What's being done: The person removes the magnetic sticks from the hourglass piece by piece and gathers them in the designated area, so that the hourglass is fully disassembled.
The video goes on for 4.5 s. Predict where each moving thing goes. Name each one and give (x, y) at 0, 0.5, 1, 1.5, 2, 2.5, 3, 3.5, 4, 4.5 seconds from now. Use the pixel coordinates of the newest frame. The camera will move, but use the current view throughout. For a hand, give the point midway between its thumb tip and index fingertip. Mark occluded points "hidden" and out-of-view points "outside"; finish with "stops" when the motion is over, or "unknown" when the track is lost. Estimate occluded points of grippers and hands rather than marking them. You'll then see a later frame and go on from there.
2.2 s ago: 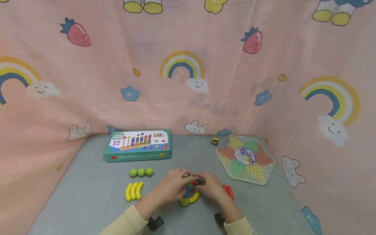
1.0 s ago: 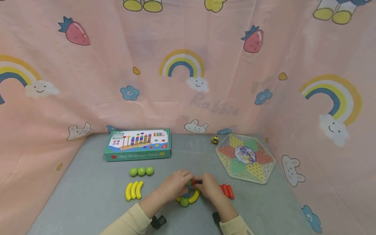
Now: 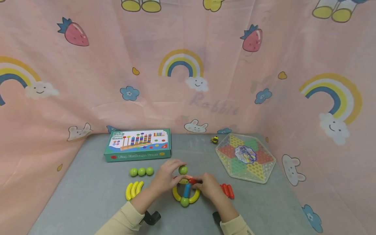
green magnetic ball: (183, 170) (172, 167) (163, 167) (160, 169) stops
red straight magnetic stick: (193, 181) (193, 181) (193, 181) (193, 181) (193, 181) (193, 181) (194, 179) (195, 180) (196, 178) (199, 176)
left hand: (192, 170) (181, 167) (171, 167) (168, 169) (166, 169) (178, 171) (192, 183) (195, 187) stops

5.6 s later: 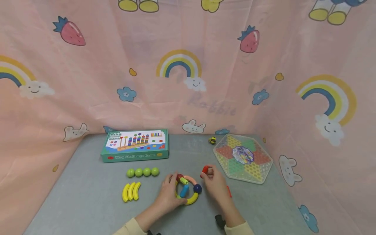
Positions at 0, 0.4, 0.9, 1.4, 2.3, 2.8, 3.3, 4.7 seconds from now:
red straight magnetic stick: (206, 170) (214, 171) (223, 174) (234, 183) (232, 190) stops
pink curved magnetic stick: (191, 180) (193, 180) (193, 181) (194, 182) (194, 182) (194, 182) (196, 187) hidden
dark blue magnetic ball: (197, 189) (196, 192) (194, 193) (193, 195) (193, 195) (193, 195) (192, 199) (192, 198)
yellow curved magnetic stick: (193, 198) (187, 200) (183, 198) stops
yellow curved magnetic stick: hidden (175, 183) (176, 178) (178, 177) stops
red magnetic ball: (180, 177) (183, 175) (185, 173) (187, 173) (187, 173) (187, 173) (190, 176) hidden
left hand: (189, 185) (183, 183) stops
right hand: (208, 170) (218, 169) (228, 173) (238, 183) (238, 191) (237, 184) (212, 173) (190, 180)

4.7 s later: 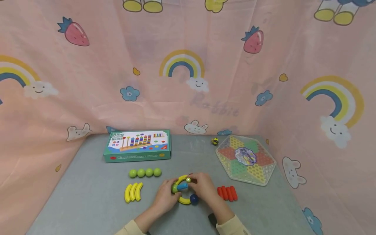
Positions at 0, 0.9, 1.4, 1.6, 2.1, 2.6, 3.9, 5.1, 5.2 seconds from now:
light green straight magnetic stick: (189, 180) (200, 177) (208, 176) (212, 177) (228, 180) (240, 188) hidden (239, 194) (239, 194)
blue straight magnetic stick: (183, 186) (182, 186) (181, 184) (180, 184) (182, 184) (183, 182) (189, 183) (188, 181) (189, 180)
pink curved magnetic stick: hidden (197, 192) (196, 194) (196, 194) (196, 196) (193, 199) (184, 205) stops
dark blue magnetic ball: (194, 199) (189, 202) (186, 202) (186, 202) (185, 205) (179, 199) (174, 192) stops
yellow curved magnetic stick: (184, 201) (181, 201) (179, 199) (176, 195) (176, 193) (176, 188) (181, 183) stops
yellow curved magnetic stick: (182, 178) (184, 178) (185, 178) (185, 178) (186, 178) (191, 179) (198, 191) (197, 198) (197, 198)
green magnetic ball: (175, 189) (175, 188) (175, 182) (175, 181) (176, 180) (180, 177) (192, 180) hidden hidden
red magnetic ball: hidden (193, 180) (195, 182) (195, 182) (196, 184) (198, 189) (194, 203) stops
right hand: (192, 181) (203, 177) (212, 177) (217, 177) (232, 180) (243, 189) (220, 181) (193, 182) (194, 182)

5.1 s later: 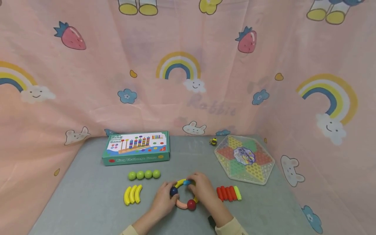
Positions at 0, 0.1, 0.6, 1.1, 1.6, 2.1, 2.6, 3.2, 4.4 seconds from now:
blue straight magnetic stick: (187, 182) (188, 181) (198, 179) (219, 182) (237, 183) (243, 190) (243, 192) stops
pink curved magnetic stick: (182, 205) (182, 205) (179, 203) (177, 201) (176, 197) (176, 198) (176, 198) (176, 198) (172, 197)
dark blue magnetic ball: (174, 191) (173, 191) (173, 188) (176, 186) stops
yellow curved magnetic stick: (180, 183) (180, 183) (183, 181) (187, 182) stops
green magnetic ball: hidden hidden (193, 184) (197, 188) stops
left hand: (184, 188) (184, 187) (182, 186) (182, 189) (185, 195) (185, 196) (185, 196) (185, 195) (181, 196)
right hand: (192, 183) (193, 182) (202, 181) (223, 183) (241, 184) (249, 193) (236, 180) (201, 188) (201, 188)

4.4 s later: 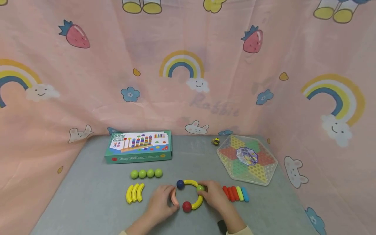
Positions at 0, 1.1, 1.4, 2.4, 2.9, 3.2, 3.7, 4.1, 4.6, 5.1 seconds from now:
pink curved magnetic stick: (174, 196) (149, 190) (147, 192) stops
dark blue magnetic ball: (180, 185) (180, 185) (180, 185) (180, 185) (180, 185) (180, 185) (180, 185) (180, 185) (180, 185) (175, 177)
left hand: (183, 196) (159, 188) (157, 191) (164, 185) (177, 181) (185, 182) (188, 183) (189, 184) (189, 185) (184, 176)

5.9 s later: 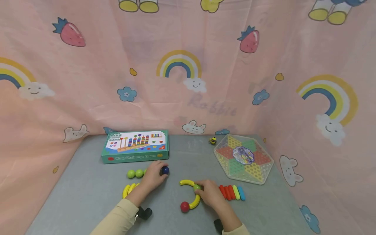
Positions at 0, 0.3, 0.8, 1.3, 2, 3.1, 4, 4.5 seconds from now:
yellow curved magnetic stick: (187, 182) (187, 182) (187, 182) (185, 186) (184, 189) (176, 193) (165, 191) (150, 193)
yellow curved magnetic stick: (196, 202) (196, 202) (196, 202) (196, 203) (197, 205) (198, 200) (197, 194) (194, 192)
green magnetic ball: (197, 188) (197, 188) (196, 188) (196, 188) (194, 190) (193, 189) (190, 187) (187, 187)
red magnetic ball: (184, 207) (184, 207) (184, 207) (187, 210) (190, 215) (193, 213) (197, 209) (197, 209)
left hand: (174, 170) (172, 170) (176, 170) (189, 187) (190, 189) (186, 194) (176, 191) (161, 193)
right hand: (199, 187) (200, 188) (199, 187) (199, 188) (197, 190) (203, 197) (202, 196) (200, 194)

